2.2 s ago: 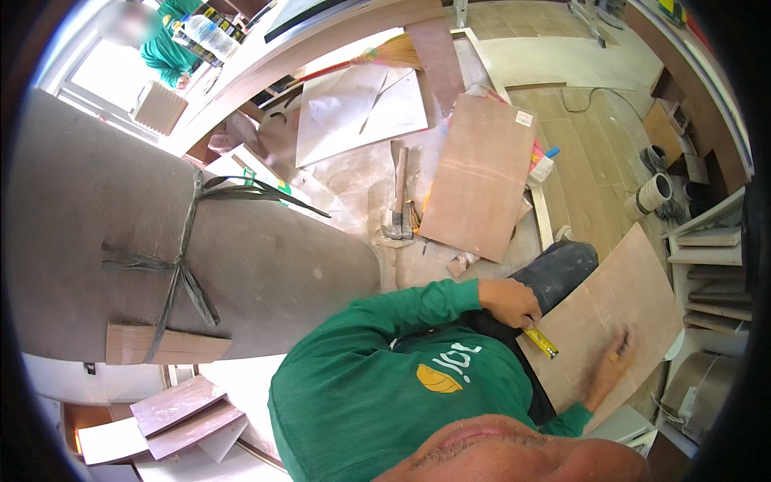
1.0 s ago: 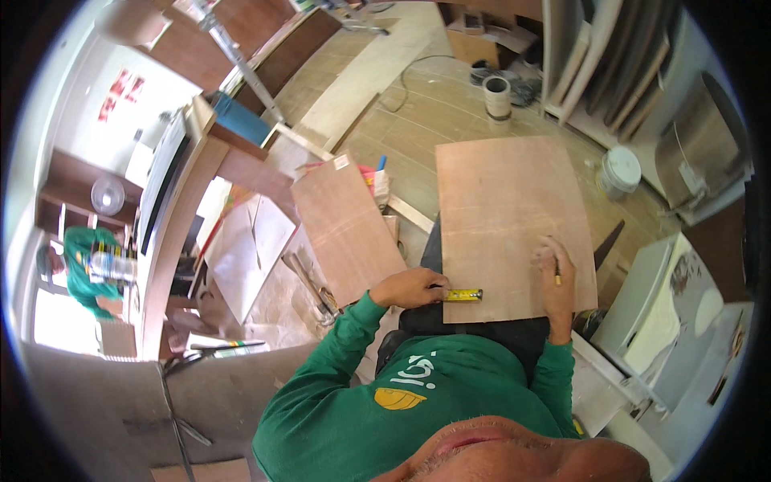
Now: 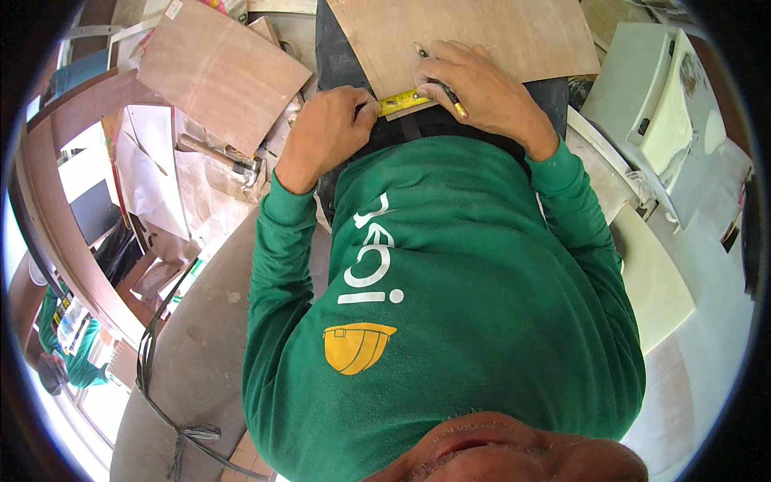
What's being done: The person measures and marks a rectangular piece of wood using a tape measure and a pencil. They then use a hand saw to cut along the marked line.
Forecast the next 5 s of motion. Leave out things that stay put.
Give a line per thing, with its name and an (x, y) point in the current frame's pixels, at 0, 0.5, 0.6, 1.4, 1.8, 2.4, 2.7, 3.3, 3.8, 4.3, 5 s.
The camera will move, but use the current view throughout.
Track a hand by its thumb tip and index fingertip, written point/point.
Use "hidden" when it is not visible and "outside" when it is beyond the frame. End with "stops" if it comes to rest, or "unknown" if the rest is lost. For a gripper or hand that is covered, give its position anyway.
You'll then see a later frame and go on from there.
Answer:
red tape measure with yellow blade: (371, 111) (370, 110) (368, 110) (377, 109) (375, 109) (374, 109) (374, 108) (383, 100) (377, 104) (378, 103) (385, 5)
black pencil with yellow end: (442, 82) (450, 82) (449, 83) (455, 84) (494, 97) (487, 114) (489, 101) (489, 13) (476, 12) outside outside
left hand: (375, 106)/(368, 105) (370, 108)/(367, 103) (369, 108)/(368, 102) (378, 108)/(373, 104) (377, 109)/(373, 104) (375, 110)/(374, 105) (376, 110)/(374, 107) (377, 103)/(377, 99) (377, 106)/(374, 99) (375, 106)/(375, 99) outside
right hand: (424, 90)/(433, 82) (429, 88)/(435, 75) (428, 90)/(433, 76) (434, 92)/(436, 72) (459, 91)/(457, 69) (468, 111)/(470, 92) (465, 93)/(469, 82) (464, 10)/(464, 5) (456, 9)/(456, 6) outside outside

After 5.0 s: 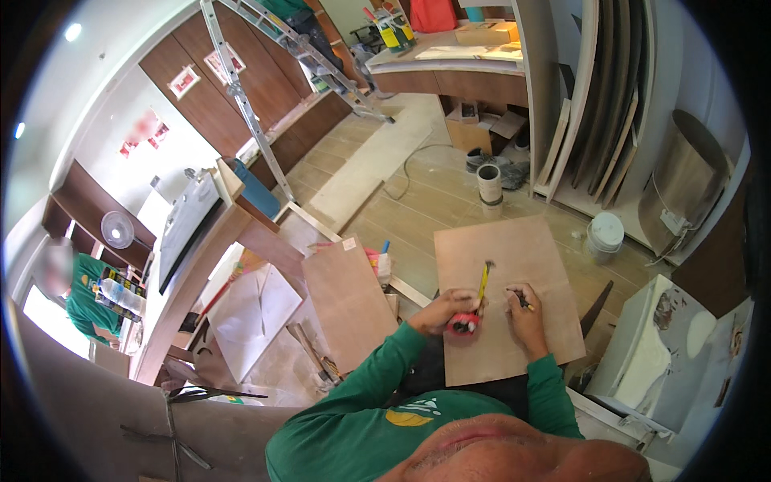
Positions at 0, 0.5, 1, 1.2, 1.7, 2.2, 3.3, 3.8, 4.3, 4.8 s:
rectangular plywood board: (507, 296) (507, 296) (507, 296) (507, 296) (507, 296) (507, 296) (507, 296) (495, 302) (493, 316) (489, 339)
red tape measure with yellow blade: (464, 323) (471, 319) (477, 313) (478, 310) (478, 310) (482, 315) (470, 334) (450, 349) (435, 356) (434, 376)
black pencil with yellow end: (520, 298) (516, 263) (496, 249) (498, 248) (509, 246) (627, 293) (518, 328) (571, 313) (509, 349) (483, 365)
left hand: (477, 302)/(483, 307) (477, 295)/(485, 298) (482, 287)/(487, 291) (481, 285)/(487, 290) (482, 288)/(488, 290) (486, 294)/(492, 296) (473, 337)/(474, 336) (449, 351)/(450, 349) (441, 358)/(434, 353) (439, 379)/(429, 376)
right hand: (509, 294)/(508, 294) (504, 255)/(499, 257) (487, 242)/(486, 240) (489, 240)/(488, 239) (499, 238)/(494, 238) (617, 281)/(618, 276) (511, 319)/(512, 312) (561, 313)/(575, 295) (494, 345)/(497, 326) (473, 368)/(470, 361)

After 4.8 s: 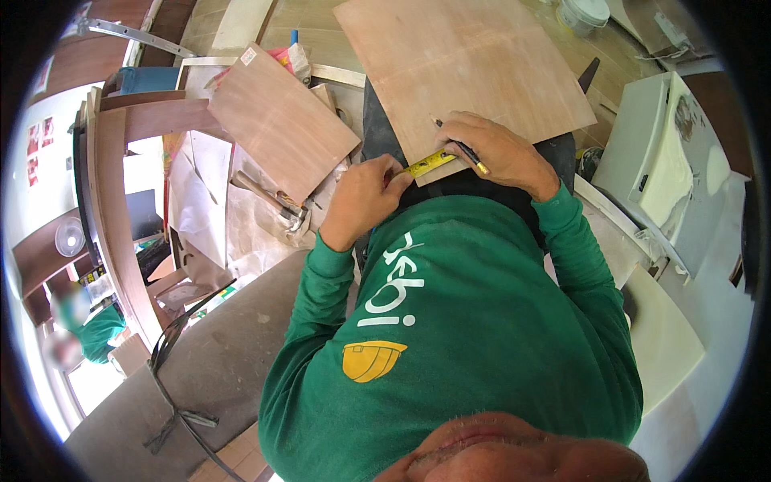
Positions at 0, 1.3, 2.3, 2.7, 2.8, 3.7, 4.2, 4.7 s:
red tape measure with yellow blade: (401, 175) (406, 178) (404, 179) (406, 179) (406, 178) (405, 179) (401, 178) (345, 217)
black pencil with yellow end: (464, 148) (471, 166) (499, 175) (488, 187) (484, 187) (482, 184) (522, 132) (498, 107)
left hand: (408, 178)/(395, 176) (409, 179)/(408, 172) (409, 179)/(407, 173) (409, 179)/(408, 174) (408, 180)/(407, 174) (410, 180)/(409, 175) (404, 178)/(402, 174) (345, 193)/(351, 191)
right hand: (452, 155)/(445, 145) (456, 167)/(455, 158) (483, 172)/(485, 156) (475, 186)/(479, 171) (474, 189)/(477, 172) (473, 187)/(477, 174) (494, 124)/(494, 109) (476, 99)/(475, 86)

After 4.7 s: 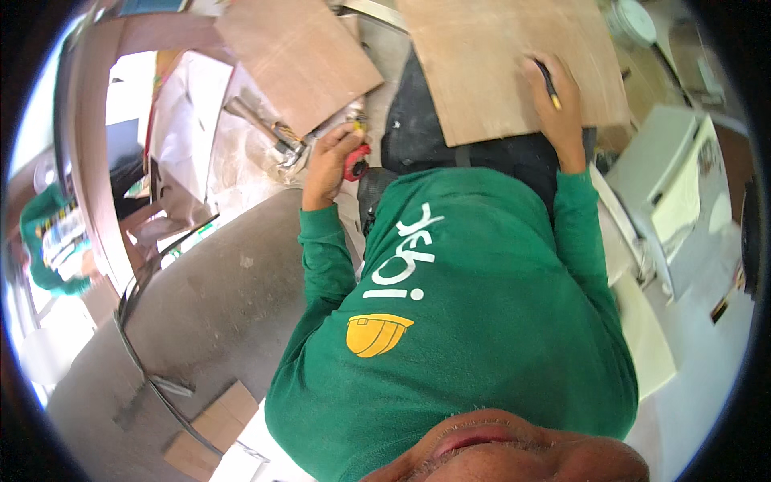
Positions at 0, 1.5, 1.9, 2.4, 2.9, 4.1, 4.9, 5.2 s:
rectangular plywood board: (512, 58) (512, 58) (512, 58) (512, 58) (512, 58) (502, 13) (535, 51) (536, 69)
red tape measure with yellow blade: (354, 159) (415, 141) (415, 142) (414, 141) (409, 139) (449, 116) (455, 131) (476, 125)
black pencil with yellow end: (547, 82) (508, 128) (507, 126) (505, 125) (602, 107) (611, 66) (629, 109) (521, 117)
left hand: (359, 134)/(365, 133) (440, 148)/(428, 133) (439, 149)/(425, 135) (438, 148)/(424, 134) (439, 145)/(424, 132) (440, 72)/(452, 76) (457, 96)/(465, 86) (476, 95)/(482, 72)
right hand: (527, 67)/(527, 55) (490, 140)/(499, 104) (489, 141)/(498, 103) (488, 139)/(495, 102) (577, 95)/(595, 76) (589, 51)/(595, 62) (617, 97)/(633, 90) (500, 110)/(498, 86)

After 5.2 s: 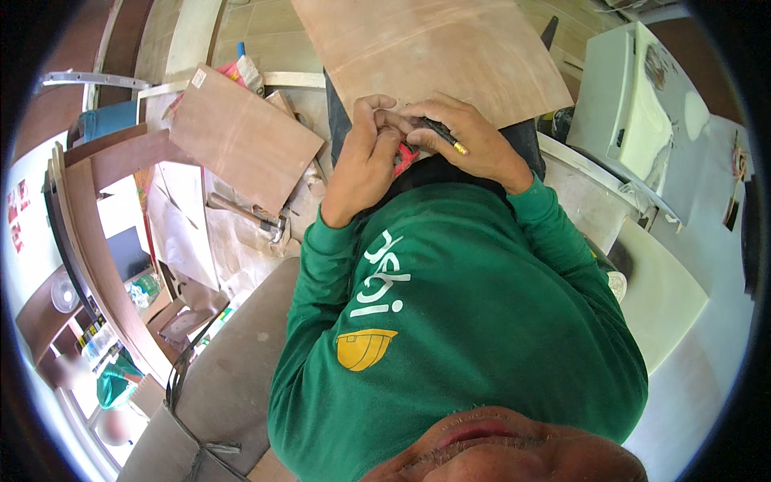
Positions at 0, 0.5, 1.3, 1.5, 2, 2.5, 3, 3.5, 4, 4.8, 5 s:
red tape measure with yellow blade: (404, 157) (399, 161) (364, 167) (366, 166) (365, 164) (366, 165) stops
black pencil with yellow end: (441, 131) (445, 138) (454, 142) (453, 142) (471, 132) (486, 136) (450, 158) (452, 152) (495, 130) stops
left hand: (392, 131)/(391, 105) (393, 141)/(372, 122) (366, 166)/(364, 161) (368, 165)/(366, 159) (369, 163)/(368, 160) (368, 163)/(368, 157) (372, 163)/(372, 162) stops
right hand: (418, 135)/(409, 112) (420, 148)/(414, 142) (431, 142)/(430, 128) (429, 142)/(428, 128) (444, 129)/(443, 116) (456, 129)/(455, 114) (425, 159)/(421, 139) (430, 156)/(424, 130) (474, 123)/(468, 98) (481, 124)/(481, 107) (477, 128)/(476, 112)

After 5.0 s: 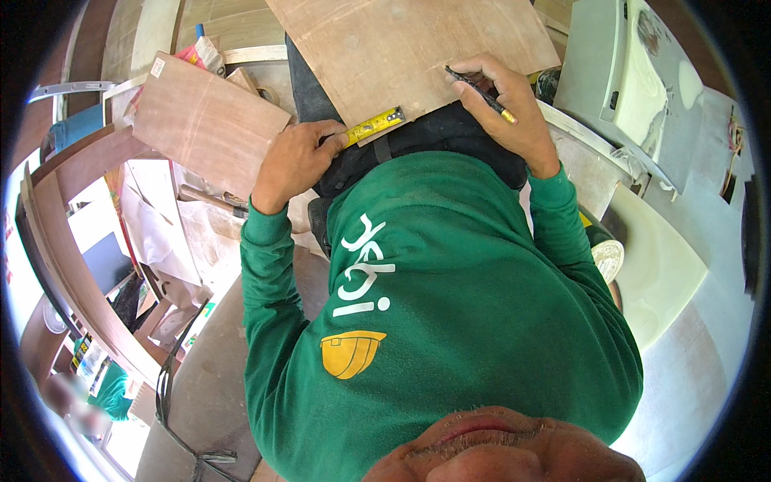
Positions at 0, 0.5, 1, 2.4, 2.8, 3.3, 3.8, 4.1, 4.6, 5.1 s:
black pencil with yellow end: (482, 94) (455, 104) (424, 111) (475, 110) (450, 134) (445, 134) (445, 133) (445, 121) (447, 110) (449, 110)
right hand: (458, 87)/(456, 70) (428, 110)/(424, 89) (409, 123)/(402, 100) (452, 106)/(447, 83) (431, 135)/(431, 115) (428, 133)/(428, 115) (425, 132)/(423, 112) (422, 123)/(422, 110) (417, 112)/(420, 105) (419, 111)/(422, 105)

